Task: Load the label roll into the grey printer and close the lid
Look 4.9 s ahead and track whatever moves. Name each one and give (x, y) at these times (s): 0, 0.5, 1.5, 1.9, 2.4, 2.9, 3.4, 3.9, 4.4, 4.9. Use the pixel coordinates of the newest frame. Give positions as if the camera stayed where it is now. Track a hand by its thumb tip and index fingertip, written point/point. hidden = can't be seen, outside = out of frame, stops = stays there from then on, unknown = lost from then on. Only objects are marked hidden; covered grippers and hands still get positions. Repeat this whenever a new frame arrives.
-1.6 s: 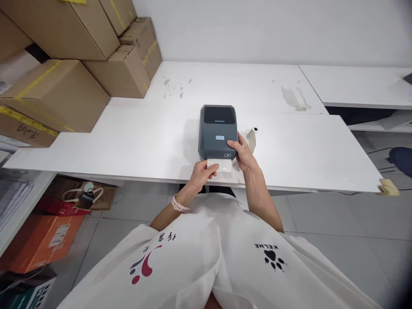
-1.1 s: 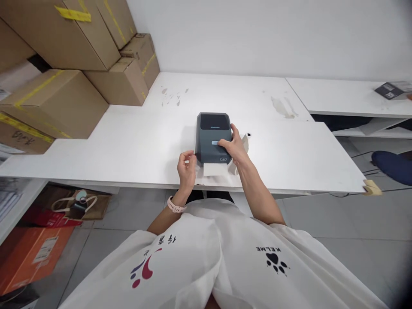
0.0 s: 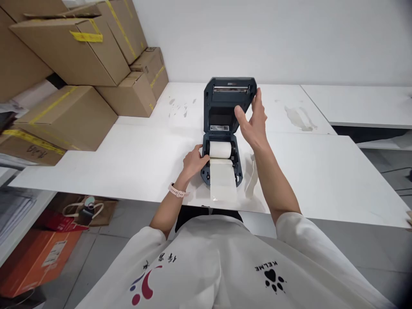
large white label roll: (220, 149) (216, 149) (253, 131) stops
small white label roll: (260, 154) (260, 154) (260, 154) (256, 155) (217, 147) (217, 152) stops
right hand: (236, 110)/(255, 83) (215, 161)/(209, 144) (249, 137)/(250, 121) (258, 159)/(254, 150) (216, 149)/(211, 145) (220, 164)/(214, 160) (221, 184)/(218, 174) (224, 184)/(219, 175) (222, 186)/(218, 174) (221, 187)/(218, 174)

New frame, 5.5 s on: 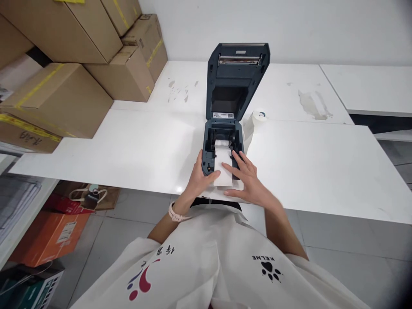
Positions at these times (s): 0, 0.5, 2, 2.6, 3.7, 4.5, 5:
small white label roll: (221, 143) (221, 143) hidden hidden (221, 142) (271, 140) (266, 143)
left hand: (219, 167)/(204, 146) (220, 179)/(202, 154) (221, 179)/(217, 193) (199, 165)/(198, 153) (211, 145)/(206, 129) (206, 146)/(205, 129) (206, 146)/(205, 130)
right hand: (225, 187)/(223, 162) (279, 47)/(244, 50) (234, 159)/(245, 142) (230, 153)/(248, 131) (225, 130)/(218, 131) (265, 147)/(267, 138) (256, 125)/(258, 112)

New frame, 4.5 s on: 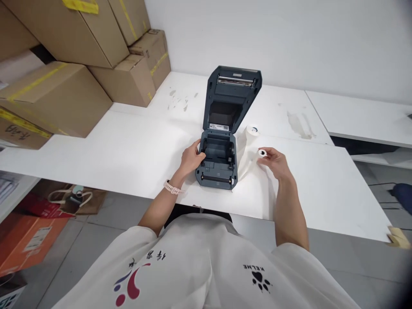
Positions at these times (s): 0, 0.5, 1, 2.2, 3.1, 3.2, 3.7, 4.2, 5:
grey printer lid: (229, 99) (229, 99) (229, 99) (229, 99) (229, 99) (229, 99) (225, 144) (220, 154) (220, 155)
large white label roll: (251, 134) (253, 133) (228, 142) (217, 150) stops
left hand: (201, 155)/(201, 140) (201, 155)/(202, 140) (202, 155)/(201, 140) (202, 155)/(202, 140) (209, 172)/(200, 155) (209, 172)/(200, 155) (192, 160)/(193, 153) (207, 167)/(201, 155) (214, 191)/(205, 201)
right hand: (256, 161)/(258, 153) (249, 140)/(251, 127) (228, 153)/(222, 134) (207, 182)/(206, 167) (251, 122)/(261, 100) (266, 99)/(276, 78) (254, 144)/(237, 129) (231, 166)/(236, 153) (230, 167)/(238, 153)

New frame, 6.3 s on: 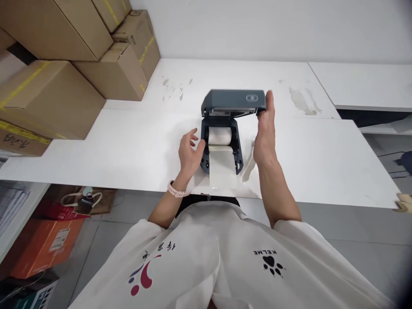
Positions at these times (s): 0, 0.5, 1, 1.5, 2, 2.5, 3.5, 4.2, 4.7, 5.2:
grey printer lid: (233, 102) (229, 79) stops
large white label roll: (220, 136) (220, 136) (219, 137) (268, 107) (254, 115) stops
small white label roll: (262, 138) (262, 138) (262, 138) (262, 138) (262, 138) (224, 125) (217, 140) stops
right hand: (262, 116)/(268, 90) (240, 84)/(253, 53) (219, 149)/(208, 130) (259, 118)/(261, 97) (262, 138)/(263, 123) (225, 132)/(219, 122) (222, 164)/(215, 161) (222, 168)/(218, 165) (225, 169)/(220, 166) (225, 169)/(221, 167)

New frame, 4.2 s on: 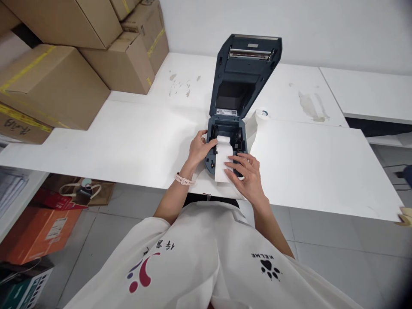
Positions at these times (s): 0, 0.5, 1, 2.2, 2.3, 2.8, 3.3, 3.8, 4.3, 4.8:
grey printer lid: (243, 76) (243, 76) (243, 76) (231, 141) (230, 141) (229, 143) (229, 143) (234, 133) (239, 79) (239, 79)
left hand: (216, 139)/(210, 132) (217, 139)/(210, 132) (218, 139)/(209, 131) (219, 149)/(205, 136) (222, 152)/(209, 138) (214, 166)/(207, 163) (226, 177)/(220, 190) (197, 160)/(204, 167) (220, 144)/(208, 121) (212, 144)/(208, 121)
right hand: (227, 169)/(223, 165) (230, 170)/(225, 167) (230, 170)/(226, 167) (242, 153)/(252, 129) (241, 153)/(252, 133) (240, 154)/(245, 137) (232, 149)/(252, 126) (262, 150)/(259, 131) (260, 91)/(270, 67) (226, 144)/(218, 142)

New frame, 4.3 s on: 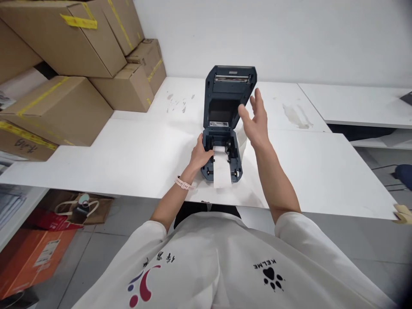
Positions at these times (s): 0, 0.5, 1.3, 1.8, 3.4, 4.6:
large white label roll: (251, 127) (251, 127) (251, 127) (253, 128) (219, 147) (220, 147)
small white label roll: (219, 149) (215, 151) (259, 147) stops
right hand: (243, 106)/(250, 87) (220, 152)/(213, 151) (263, 147)/(264, 135) (248, 132)/(250, 125) (219, 151)/(210, 140) (259, 67)/(260, 45)

